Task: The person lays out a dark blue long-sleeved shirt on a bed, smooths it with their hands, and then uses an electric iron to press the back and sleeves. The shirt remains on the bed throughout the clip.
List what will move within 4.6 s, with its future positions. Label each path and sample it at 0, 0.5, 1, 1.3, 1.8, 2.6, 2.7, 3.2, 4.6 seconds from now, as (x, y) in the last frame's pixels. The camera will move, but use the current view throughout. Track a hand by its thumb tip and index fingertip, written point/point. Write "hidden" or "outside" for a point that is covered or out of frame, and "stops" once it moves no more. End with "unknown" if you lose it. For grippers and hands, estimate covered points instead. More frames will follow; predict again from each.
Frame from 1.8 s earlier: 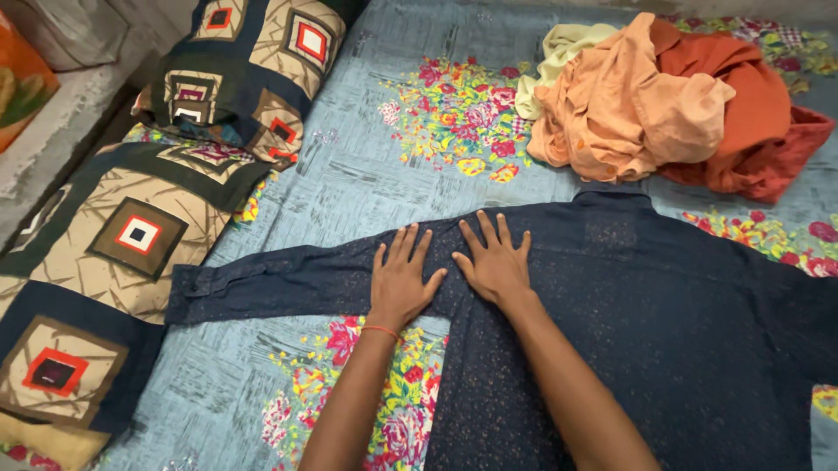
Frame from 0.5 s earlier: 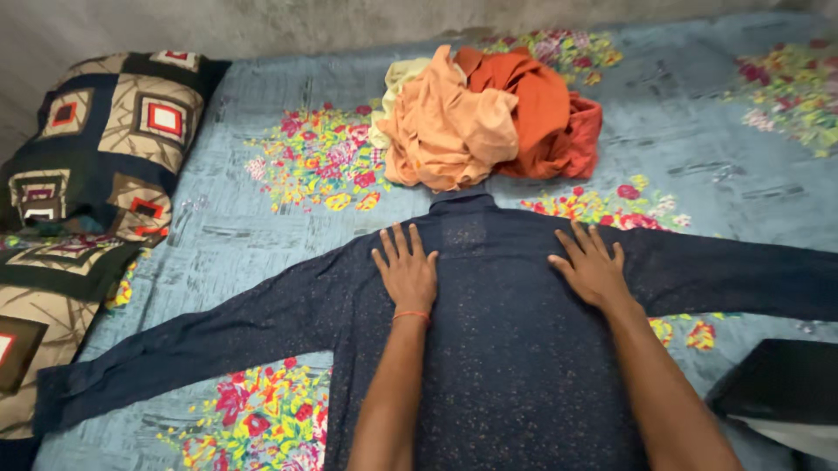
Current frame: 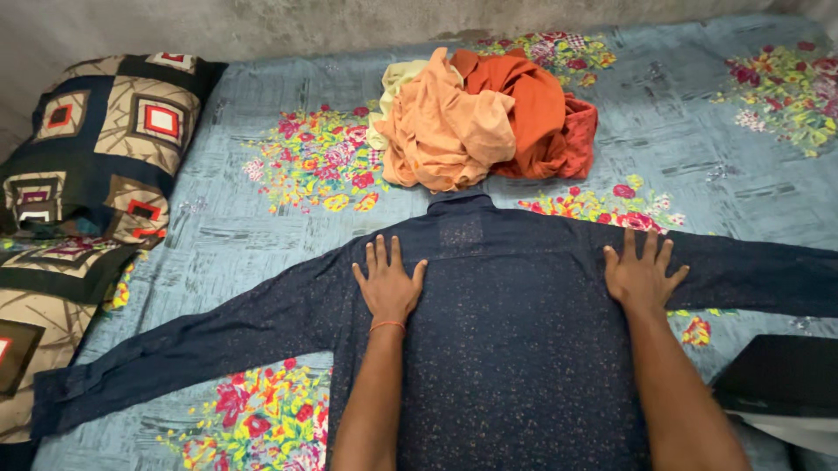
left hand: (423, 261)/(391, 236) (464, 264)/(438, 231) (461, 284)/(444, 252) (361, 342)/(352, 311) (307, 342)/(304, 312) (396, 368)/(376, 329) (416, 378)/(402, 336) outside/(376, 437) outside
right hand: (608, 248)/(632, 227) (477, 260)/(491, 227) (472, 281)/(484, 248) (543, 317)/(561, 284) (363, 437)/(352, 390) (575, 380)/(600, 344) (550, 389)/(568, 350) (561, 462)/(588, 421) outside

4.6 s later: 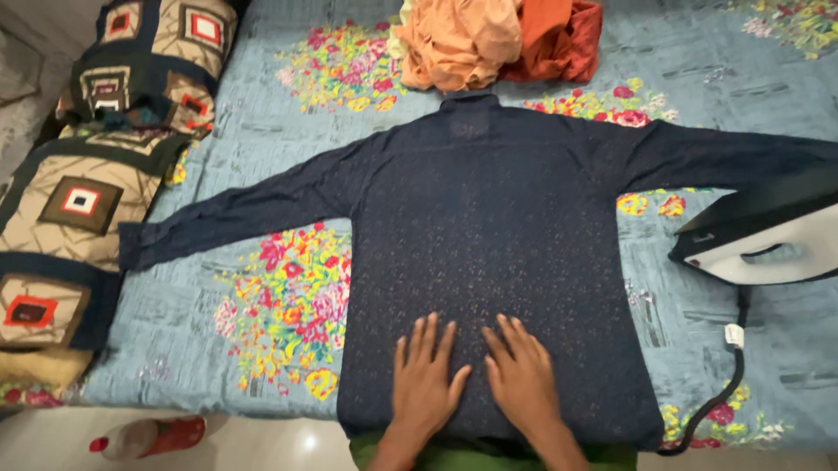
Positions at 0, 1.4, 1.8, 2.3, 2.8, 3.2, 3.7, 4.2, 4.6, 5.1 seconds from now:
black and white electric iron: (767, 238) (662, 176) (523, 190) (509, 159) (541, 158) (561, 172) (487, 167) (484, 172) (460, 149) (451, 149)
left hand: (465, 366)/(449, 323) (704, 203)/(685, 174) (491, 168)/(486, 145) (479, 163)/(474, 132) (480, 162)/(475, 130) (476, 170)/(471, 136) (441, 152)/(432, 124) (425, 152)/(414, 125) (415, 149)/(409, 128) (362, 159)/(361, 138)
right hand: (494, 358)/(494, 328) (676, 190)/(712, 158) (528, 166)/(523, 122) (514, 137)/(511, 97) (548, 134)/(546, 94) (566, 148)/(561, 105) (488, 147)/(477, 106) (484, 150)/(464, 114) (460, 129)/(439, 94) (449, 130)/(429, 98)

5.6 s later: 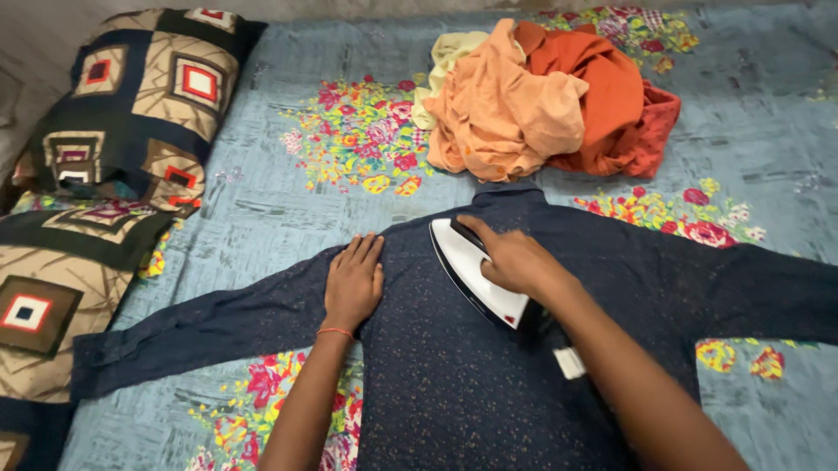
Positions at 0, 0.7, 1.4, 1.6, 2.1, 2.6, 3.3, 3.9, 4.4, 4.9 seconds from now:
black and white electric iron: (486, 272) (448, 273) (431, 296) (461, 328) (452, 337) (428, 348) (451, 331) (478, 318) (487, 302) (525, 288)
left hand: (379, 265)/(379, 237) (375, 271)/(384, 244) (370, 277)/(376, 251) (368, 283)/(374, 258) (363, 289)/(371, 258) (357, 305)/(365, 272) (382, 317)/(365, 288) (432, 301)/(425, 266) (439, 299)/(421, 259) (474, 288)/(463, 245)
right hand: (487, 265)/(463, 216) (455, 265)/(427, 218) (439, 289)/(406, 242) (461, 320)/(428, 273) (453, 330)/(417, 287) (431, 338)/(391, 297) (458, 323)/(438, 270) (482, 310)/(467, 256) (493, 293)/(479, 240) (530, 281)/(519, 227)

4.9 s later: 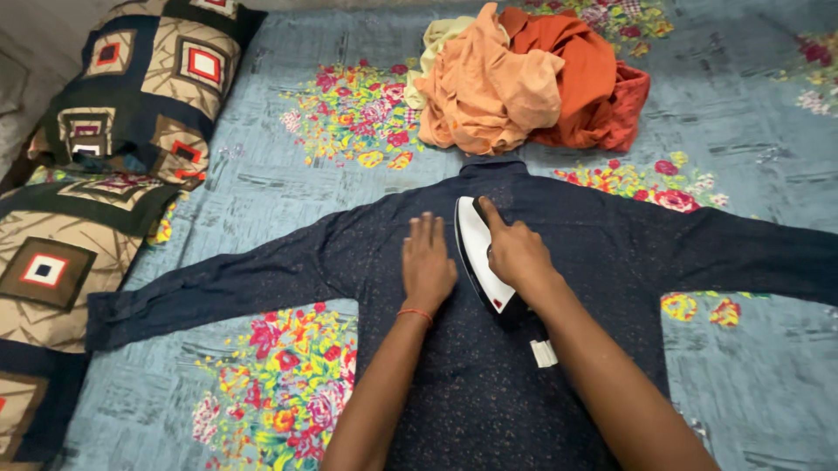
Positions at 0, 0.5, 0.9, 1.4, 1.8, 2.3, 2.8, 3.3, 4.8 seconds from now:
black and white electric iron: (491, 255) (509, 271) (536, 282) (554, 285) (570, 276) (587, 251) (628, 255) (566, 360) (646, 368)
left hand: (447, 262)/(434, 222) (455, 275)/(445, 237) (452, 277)/(442, 238) (506, 274)/(502, 236) (512, 269)/(504, 230) (539, 257)/(526, 225) (533, 264)/(526, 232) (498, 319)/(491, 282) (505, 326)/(485, 288)
right hand: (495, 249)/(483, 199) (515, 266)/(509, 213) (544, 273)/(538, 221) (561, 274)/(557, 222) (576, 269)/(572, 215) (598, 241)/(595, 192) (640, 245)/(637, 194) (571, 354)/(556, 292) (649, 365)/(638, 302)

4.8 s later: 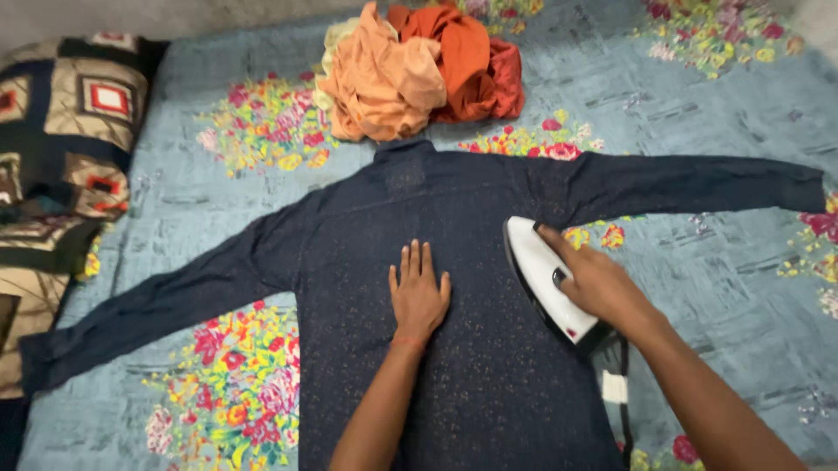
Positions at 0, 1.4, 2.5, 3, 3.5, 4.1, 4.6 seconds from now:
black and white electric iron: (555, 283) (431, 292) (369, 310) (373, 333) (382, 361) (383, 387) (374, 397)
left hand: (442, 275)/(421, 245) (338, 306)/(324, 278) (318, 332)/(297, 296) (317, 351)/(291, 315) (314, 384)/(288, 355) (308, 396)/(286, 365) (308, 413)/(283, 381)
right hand: (558, 281)/(541, 227) (430, 287)/(400, 247) (370, 300)/(327, 271) (373, 324)/(328, 296) (385, 353)/(334, 323) (389, 378)/(334, 348) (380, 389)/(325, 361)

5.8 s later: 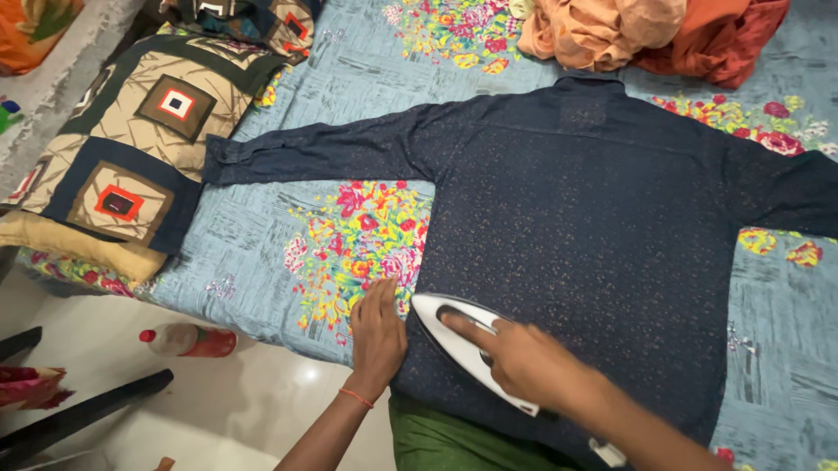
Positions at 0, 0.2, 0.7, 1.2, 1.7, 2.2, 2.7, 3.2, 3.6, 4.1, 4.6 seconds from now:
black and white electric iron: (484, 353) (475, 360) (482, 402) (538, 322) (593, 338) (618, 356) (688, 392) (719, 406) (666, 397) (556, 358) (519, 388)
left hand: (396, 316)/(393, 278) (380, 304)/(383, 279) (422, 268)/(423, 244) (492, 321)/(491, 273) (501, 329)/(503, 282) (552, 337)/(554, 289) (599, 356)/(600, 306) (595, 358)/(595, 308) (532, 324)/(537, 293) (452, 305)/(460, 279) (429, 300)/(451, 279)
right hand: (498, 357)/(444, 309) (478, 378)/(428, 321) (501, 424)/(467, 349) (537, 336)/(541, 269) (597, 354)/(606, 287) (621, 368)/(635, 299) (689, 403)/(715, 338) (720, 419)/(754, 356) (685, 430)/(665, 347) (572, 373)/(525, 318) (542, 406)/(473, 372)

